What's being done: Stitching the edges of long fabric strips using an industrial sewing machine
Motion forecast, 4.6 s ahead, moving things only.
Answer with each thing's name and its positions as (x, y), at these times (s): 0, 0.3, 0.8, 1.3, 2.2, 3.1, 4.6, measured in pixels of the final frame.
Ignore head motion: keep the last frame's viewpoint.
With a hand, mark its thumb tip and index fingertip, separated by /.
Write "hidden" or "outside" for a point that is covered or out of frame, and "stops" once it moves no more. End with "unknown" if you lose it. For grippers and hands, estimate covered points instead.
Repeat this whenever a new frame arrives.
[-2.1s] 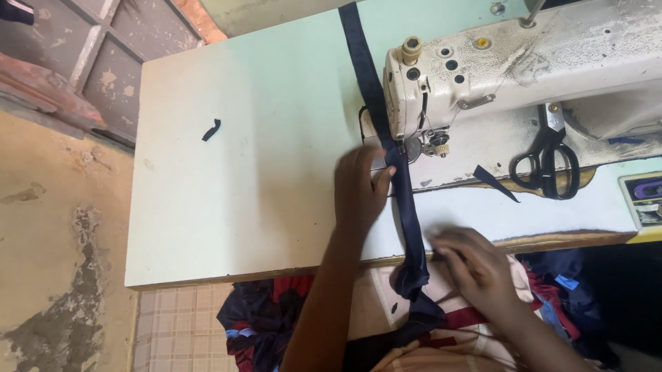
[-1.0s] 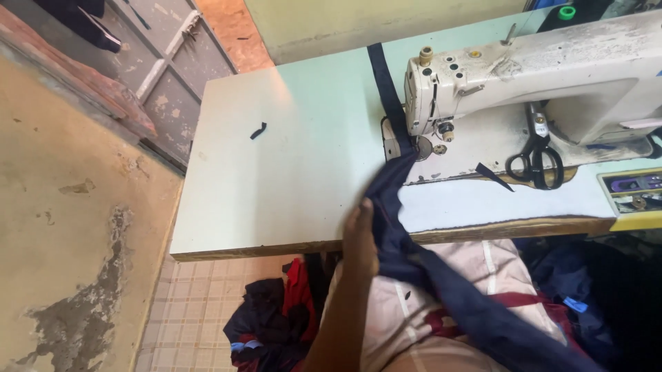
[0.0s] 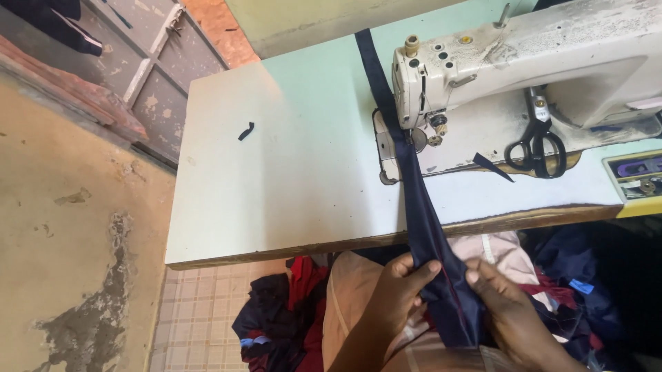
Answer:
long navy fabric strip: (419, 212) (418, 208) (416, 189) (396, 184) (412, 177) (407, 188) (425, 221)
left hand: (439, 265)/(442, 266) (441, 277)/(443, 279) (428, 235)/(411, 259) (387, 166)/(386, 156) (415, 186)/(412, 158) (416, 202)/(397, 206) (447, 285)/(448, 285)
right hand: (467, 276)/(460, 272) (446, 301)/(430, 297) (440, 274)/(431, 258) (438, 269)/(428, 255) (436, 239)/(424, 232) (428, 250)/(424, 241) (464, 300)/(446, 294)

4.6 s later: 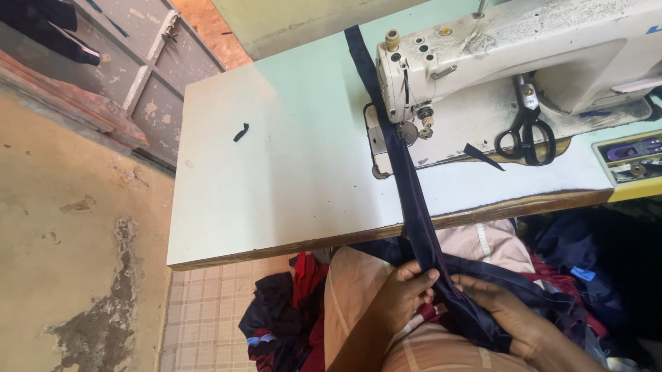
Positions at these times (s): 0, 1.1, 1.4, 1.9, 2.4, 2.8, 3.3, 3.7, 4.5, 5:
long navy fabric strip: (416, 212) (401, 182) (396, 183) (409, 189) (403, 170) (398, 155) (403, 184) (406, 181) (411, 196) (414, 198)
left hand: (438, 273)/(439, 273) (396, 150)/(382, 131) (383, 155)/(388, 147) (422, 214)/(407, 170) (408, 181)/(398, 142) (398, 145)/(387, 112) (395, 178)/(377, 195) (400, 221)/(395, 228) (438, 242)/(424, 260) (435, 272)/(432, 269)
right hand: (455, 287)/(438, 282) (429, 251)/(413, 241) (434, 261)/(422, 253) (437, 258)/(423, 256) (431, 221)/(417, 214) (409, 170)/(402, 167) (440, 238)/(437, 233) (400, 296)/(384, 295) (442, 249)/(445, 253) (448, 299)/(449, 285)

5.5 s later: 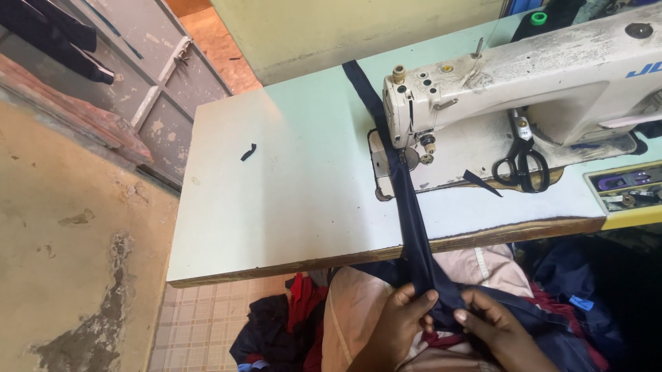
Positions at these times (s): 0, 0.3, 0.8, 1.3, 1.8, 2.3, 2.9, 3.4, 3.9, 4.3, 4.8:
long navy fabric strip: (412, 222) (414, 223) (413, 216) (399, 202) (413, 206) (406, 196) (407, 189) (404, 194) (396, 222) (410, 228) (414, 222)
left hand: (437, 291)/(434, 297) (437, 300)/(443, 298) (434, 303)/(415, 302) (386, 173)/(378, 156) (391, 189)/(402, 180) (408, 203)/(407, 174) (402, 174)/(397, 155) (391, 165)/(388, 154) (404, 257)/(390, 274) (429, 278)/(417, 288) (438, 288)/(441, 288)
right hand: (455, 312)/(452, 313) (443, 332)/(421, 317) (438, 302)/(429, 284) (434, 266)/(423, 256) (437, 288)/(429, 283) (441, 301)/(429, 289) (431, 253)/(423, 246) (438, 236)/(429, 231) (420, 270)/(418, 273) (443, 302)/(443, 298) (440, 314)/(435, 334)

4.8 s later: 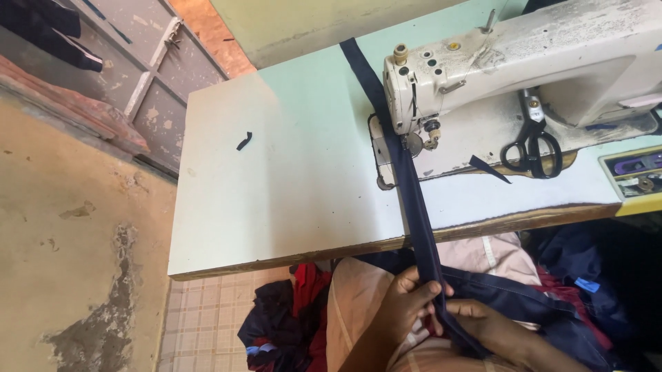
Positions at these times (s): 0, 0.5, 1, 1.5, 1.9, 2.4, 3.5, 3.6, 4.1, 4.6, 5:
long navy fabric strip: (416, 215) (411, 199) (393, 191) (405, 165) (410, 190) (406, 171) (417, 204) (417, 207) (421, 217) (418, 200) (406, 189)
left hand: (441, 283)/(444, 283) (418, 268)/(413, 279) (385, 171)/(381, 157) (425, 204)/(418, 175) (415, 208)/(410, 179) (403, 154)/(395, 130) (442, 250)/(437, 255) (435, 255)/(440, 252) (440, 273)/(446, 276) (442, 250)/(419, 275) (397, 170)/(376, 145)
right hand: (443, 310)/(438, 330) (433, 276)/(422, 262) (439, 263)/(426, 253) (438, 269)/(427, 263) (439, 260)/(426, 252) (421, 196)/(407, 191) (454, 268)/(446, 255) (456, 278)/(437, 262) (443, 312)/(427, 308) (446, 258)/(436, 246) (445, 250)/(434, 240)

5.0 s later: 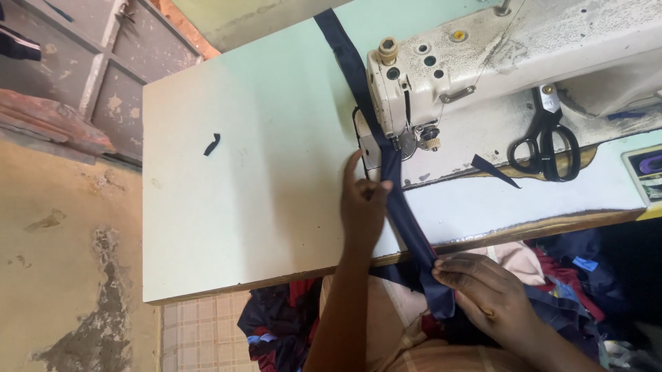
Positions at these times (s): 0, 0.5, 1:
long navy fabric strip: (399, 210) (396, 177) (397, 179)
left hand: (387, 185)/(361, 152) (418, 229)/(411, 196) (405, 187)/(397, 161)
right hand: (449, 287)/(435, 275) (437, 285)/(426, 272) (422, 227)/(410, 218)

